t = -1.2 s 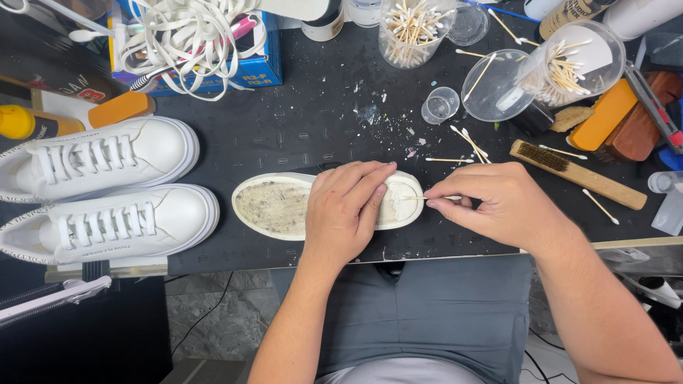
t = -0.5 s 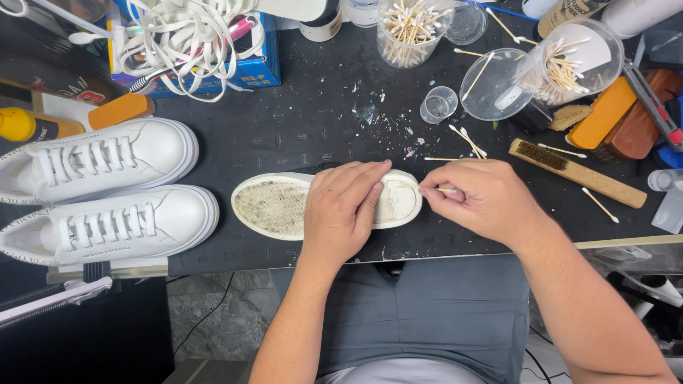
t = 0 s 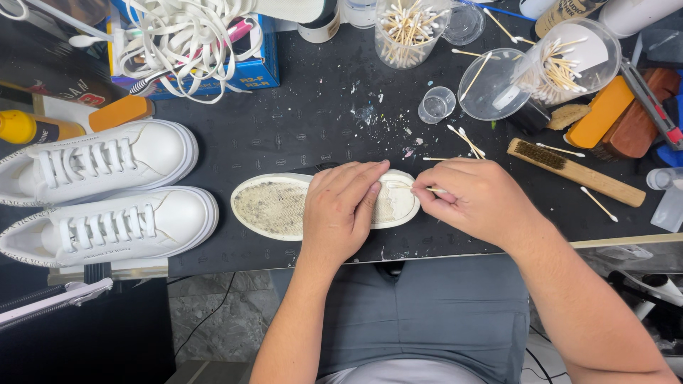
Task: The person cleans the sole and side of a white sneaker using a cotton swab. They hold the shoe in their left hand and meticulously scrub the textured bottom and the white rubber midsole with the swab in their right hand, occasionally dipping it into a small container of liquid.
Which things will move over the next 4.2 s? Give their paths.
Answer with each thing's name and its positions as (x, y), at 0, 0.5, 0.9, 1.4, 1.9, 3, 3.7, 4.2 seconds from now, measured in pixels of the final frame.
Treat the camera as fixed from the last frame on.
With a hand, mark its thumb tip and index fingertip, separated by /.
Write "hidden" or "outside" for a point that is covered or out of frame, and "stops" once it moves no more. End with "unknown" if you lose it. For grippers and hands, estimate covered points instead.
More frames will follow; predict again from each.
wooden cotton swab: (425, 189) (424, 186) (430, 186) (423, 194) (423, 205) (431, 205) (420, 211) (427, 209)
right hand: (421, 204)/(419, 191) (420, 197)/(421, 185) (427, 196)/(429, 184) (423, 208)/(421, 196) (420, 220)/(420, 208) (431, 217)/(433, 205) (421, 217)/(423, 207) (432, 214)/(437, 203)

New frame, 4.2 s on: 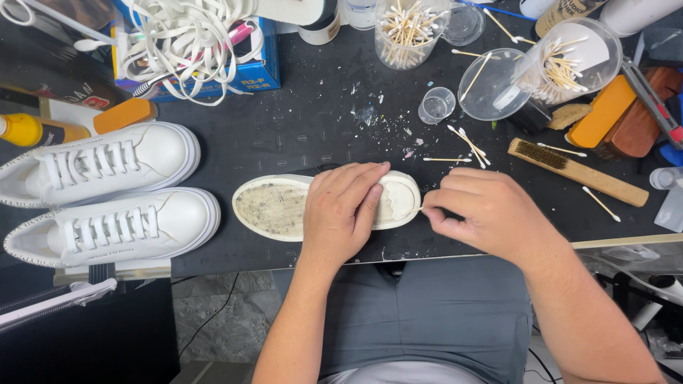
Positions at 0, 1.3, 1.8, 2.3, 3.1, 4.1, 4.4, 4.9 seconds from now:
wooden cotton swab: (427, 208) (455, 28) hidden hidden hidden hidden hidden hidden
wooden cotton swab: (447, 160) (447, 160) (449, 167) (465, 96) (455, 92) (426, 189) (424, 219) (428, 213)
left hand: (385, 188)/(387, 165) (399, 200)/(386, 170) (400, 204)/(389, 169) (397, 204)/(387, 168) (397, 203)/(387, 167) (396, 202)/(386, 165) (396, 202)/(386, 165) (311, 222)/(271, 164)
right hand: (432, 213)/(436, 202) (460, 43)/(467, 2) (456, 175)/(460, 168) (468, 115)/(468, 92) (448, 104)/(451, 95) (419, 198)/(419, 185) (416, 224)/(416, 213) (419, 216)/(421, 207)

